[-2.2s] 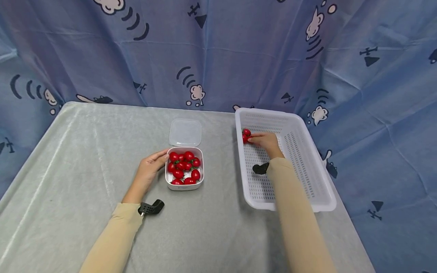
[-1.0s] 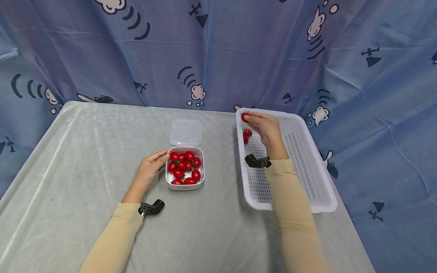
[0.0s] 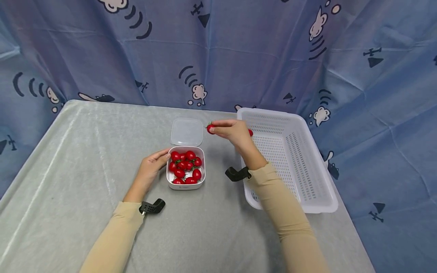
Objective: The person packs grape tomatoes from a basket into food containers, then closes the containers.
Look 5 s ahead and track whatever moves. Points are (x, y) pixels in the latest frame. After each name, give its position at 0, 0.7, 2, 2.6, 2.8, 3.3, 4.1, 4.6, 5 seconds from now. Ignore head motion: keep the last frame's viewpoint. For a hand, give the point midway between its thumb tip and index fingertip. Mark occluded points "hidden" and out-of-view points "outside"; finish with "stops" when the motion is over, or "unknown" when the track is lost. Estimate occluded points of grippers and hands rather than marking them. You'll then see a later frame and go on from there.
red grape tomato: (211, 129) (190, 149) (185, 166) (187, 173) stops
right hand: (218, 127) (197, 147) (192, 167) (191, 172) (192, 173) (192, 172) (221, 123) (251, 110) (258, 118)

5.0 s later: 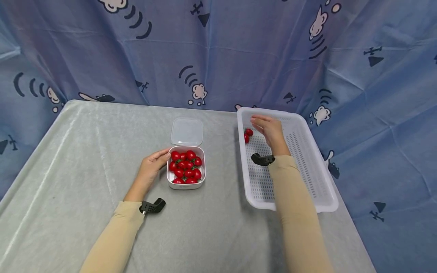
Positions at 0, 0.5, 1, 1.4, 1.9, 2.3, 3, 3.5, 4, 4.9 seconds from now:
red grape tomato: (247, 140) (247, 140) (247, 140) (246, 141) (247, 136) (250, 120) (233, 126) (222, 135) (208, 142) (189, 159)
right hand: (258, 118) (256, 127) (254, 133) (251, 137) (252, 130) (257, 116) (241, 122) (229, 132) (215, 138) (194, 157)

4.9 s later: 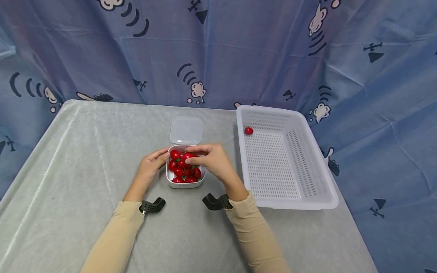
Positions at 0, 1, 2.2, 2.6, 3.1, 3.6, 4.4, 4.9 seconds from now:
red grape tomato: (188, 159) (179, 172) (180, 173) stops
right hand: (193, 156) (184, 170) (187, 171) (192, 164) (218, 145) (244, 123) (258, 121) (259, 125)

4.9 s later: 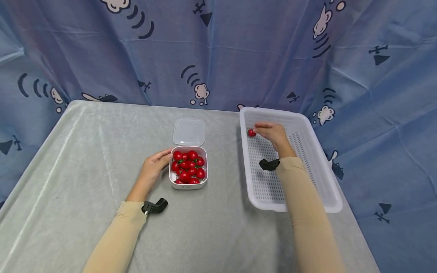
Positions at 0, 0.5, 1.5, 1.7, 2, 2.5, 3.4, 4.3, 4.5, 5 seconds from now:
red grape tomato: (252, 133) (252, 133) (256, 119) (256, 116) (248, 116) (228, 122) (204, 135) (187, 164) stops
right hand: (262, 127) (261, 128) (263, 117) (263, 114) (255, 114) (235, 120) (211, 133) (193, 162) (193, 164) (199, 137)

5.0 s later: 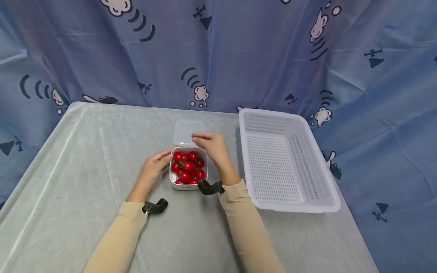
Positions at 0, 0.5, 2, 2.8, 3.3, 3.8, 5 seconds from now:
translucent square container lid: (189, 133) (189, 133) (190, 133) (185, 127) (189, 132) (193, 151) (190, 164)
left hand: (180, 152) (178, 142) (181, 130) (177, 126) (178, 132) (182, 150) (181, 167)
right hand: (200, 137) (214, 122) (214, 132) (210, 125) (216, 134) (219, 147) (216, 162)

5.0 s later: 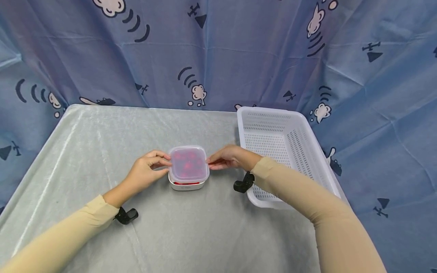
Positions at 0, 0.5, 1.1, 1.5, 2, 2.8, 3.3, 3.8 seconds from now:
left hand: (179, 167) (177, 160) (178, 166) (179, 176) (177, 168) (180, 153) (182, 151) (179, 168)
right hand: (215, 161) (214, 162) (214, 166) (214, 177) (213, 164) (212, 155) (211, 153) (215, 170)

